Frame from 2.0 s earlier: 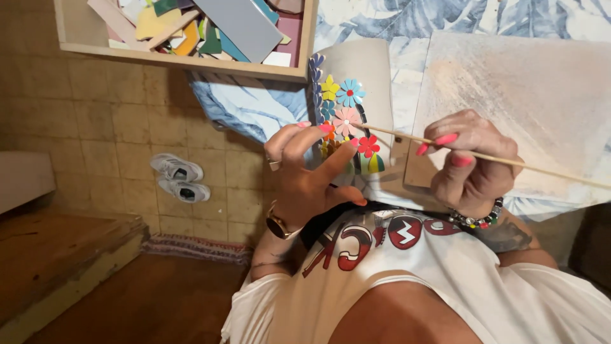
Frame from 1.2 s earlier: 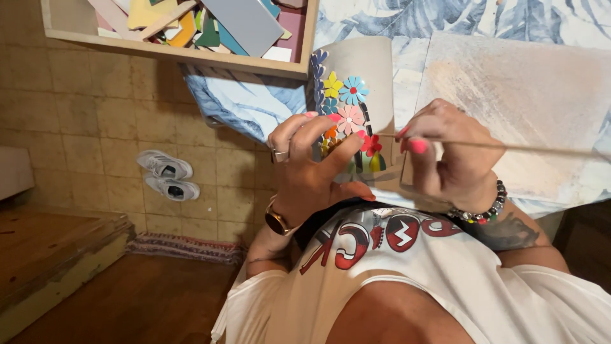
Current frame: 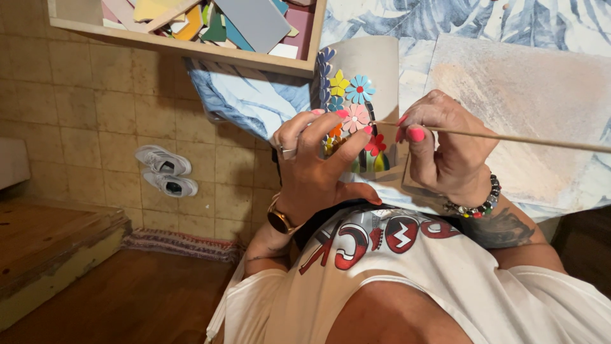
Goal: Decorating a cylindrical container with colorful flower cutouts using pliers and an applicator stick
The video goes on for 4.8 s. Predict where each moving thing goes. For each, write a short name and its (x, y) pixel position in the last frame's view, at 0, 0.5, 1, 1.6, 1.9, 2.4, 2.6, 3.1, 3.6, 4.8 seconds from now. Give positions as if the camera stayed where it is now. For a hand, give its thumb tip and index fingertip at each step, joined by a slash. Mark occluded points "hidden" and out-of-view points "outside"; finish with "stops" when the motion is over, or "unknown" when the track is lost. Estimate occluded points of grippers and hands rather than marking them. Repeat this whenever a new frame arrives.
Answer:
left hand: (383, 202)/(365, 135) (383, 202)/(365, 137) (381, 202)/(365, 136) (379, 200)/(365, 134) (378, 199)/(365, 134) (378, 200)/(365, 135) (377, 200)/(365, 134) (378, 200)/(365, 136) (376, 201)/(365, 135) (381, 192)/(368, 123)
right hand: (416, 128)/(404, 126) (423, 125)/(412, 125) (421, 125)/(408, 119) (418, 127)/(406, 124) (423, 127)/(413, 125) (419, 128)/(407, 124) (420, 127)/(410, 123) (430, 128)/(418, 126) (436, 124)/(423, 123) (435, 121)/(421, 118)

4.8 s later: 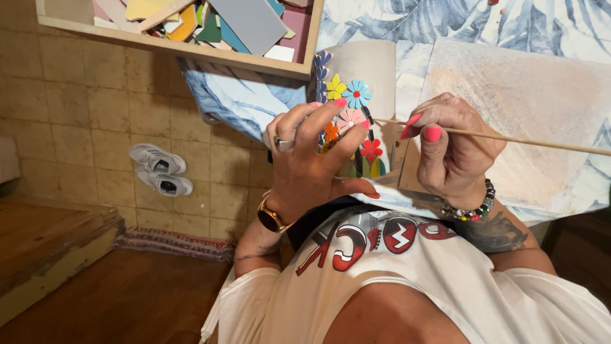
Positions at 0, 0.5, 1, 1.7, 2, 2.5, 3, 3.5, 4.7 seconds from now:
long wooden applicator stick: (496, 137) (495, 136) (495, 136) (493, 141) (491, 141) (488, 142) (487, 146) (489, 147) (482, 154)
left hand: (376, 198)/(364, 127) (373, 197)/(358, 129) (376, 197)/(363, 127) (375, 202)/(356, 135) (374, 204)/(354, 137) (357, 173)/(352, 133) (350, 142)/(355, 130) (345, 142)/(360, 131) (335, 143)/(353, 129)
right hand: (432, 127)/(417, 123) (433, 127)/(418, 125) (431, 128)/(417, 127) (442, 132)/(423, 127) (440, 135)/(423, 129) (431, 133)/(415, 130) (435, 137)/(416, 132) (435, 137)/(417, 132) (431, 142)/(416, 135)

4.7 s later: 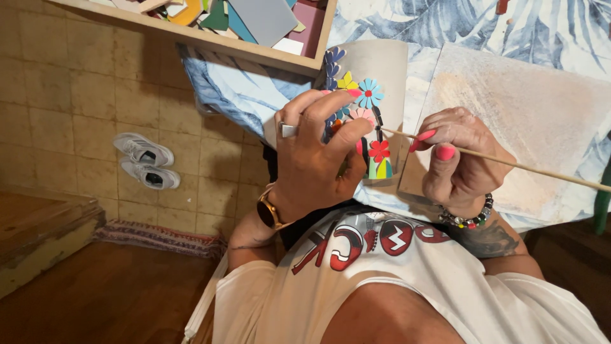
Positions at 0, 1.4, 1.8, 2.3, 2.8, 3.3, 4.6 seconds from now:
left hand: (345, 142)/(366, 128) (364, 146)/(376, 134) (354, 146)/(369, 132) (352, 147)/(367, 132) (352, 150)/(368, 132) (353, 149)/(367, 134) (386, 180)/(373, 130)

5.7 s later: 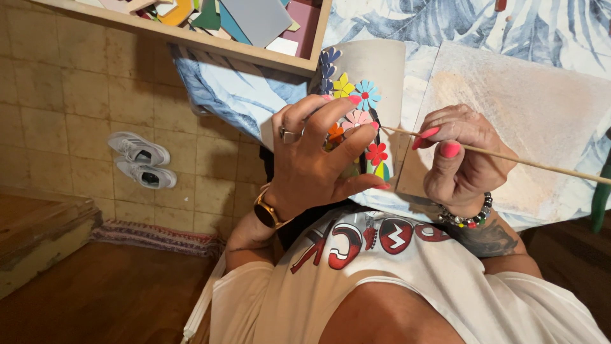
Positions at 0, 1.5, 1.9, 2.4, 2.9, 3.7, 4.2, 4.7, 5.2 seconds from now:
long wooden applicator stick: (496, 155) (496, 160) (495, 161) (497, 156) (513, 148) (521, 151) (523, 150) (516, 172) (515, 171)
left hand: (384, 186)/(369, 129) (369, 134)/(368, 131) (367, 134)/(364, 132) (368, 127)/(365, 130) (296, 133)/(293, 129) (304, 128)/(301, 126) (303, 129)/(302, 127) (300, 132)/(302, 130) (298, 132)/(303, 131)
right hand: (451, 141)/(431, 135) (447, 147)/(427, 139) (446, 148)/(427, 141) (461, 145)/(439, 137) (453, 140)/(435, 133) (451, 143)/(431, 136) (458, 143)/(438, 134) (442, 159)/(424, 147) (441, 156)/(425, 146)

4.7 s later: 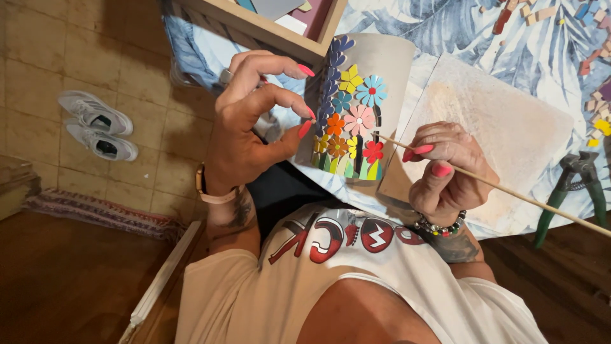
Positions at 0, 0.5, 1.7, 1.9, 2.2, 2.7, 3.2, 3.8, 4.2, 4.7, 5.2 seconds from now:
long wooden applicator stick: (495, 185) (494, 184) (473, 80) (473, 80) (473, 80) (473, 80) (473, 80) (490, 104) (487, 143) (487, 145) (495, 148)
left hand: (304, 116)/(307, 114) (302, 116)/(308, 116) (300, 128)/(293, 126) (323, 130)/(318, 142) (305, 133)/(304, 153) (440, 232)/(479, 214) (390, 251)/(381, 267) (338, 202)/(355, 137) (343, 193)/(365, 125) (347, 196)/(363, 123) (350, 198)/(363, 121)
right hand: (443, 164)/(423, 150) (443, 161)/(424, 150) (448, 128)/(458, 132) (461, 131)/(459, 136) (500, 110)/(493, 120) (523, 250)/(524, 246) (485, 169)/(456, 169) (474, 98)/(446, 100) (439, 122)/(421, 119) (419, 124)/(414, 132) (420, 124)/(423, 127)

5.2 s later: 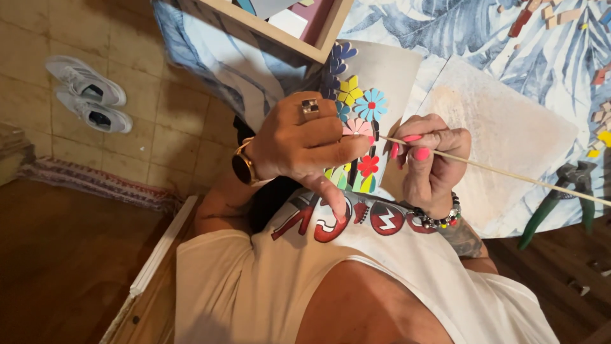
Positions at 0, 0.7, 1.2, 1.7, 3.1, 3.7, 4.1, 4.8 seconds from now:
left hand: (345, 224)/(363, 142) (344, 213)/(366, 148) (341, 216)/(365, 155) (344, 217)/(367, 156) (352, 218)/(371, 150) (363, 206)/(373, 155) (369, 203)/(381, 157) (370, 198)/(379, 156)
right hand: (422, 146)/(425, 148) (422, 155)/(426, 157) (418, 160)/(418, 161) (419, 160)/(424, 158) (415, 158)/(417, 160) (420, 158)/(424, 159) (416, 161)/(410, 157) (421, 157)/(417, 155)

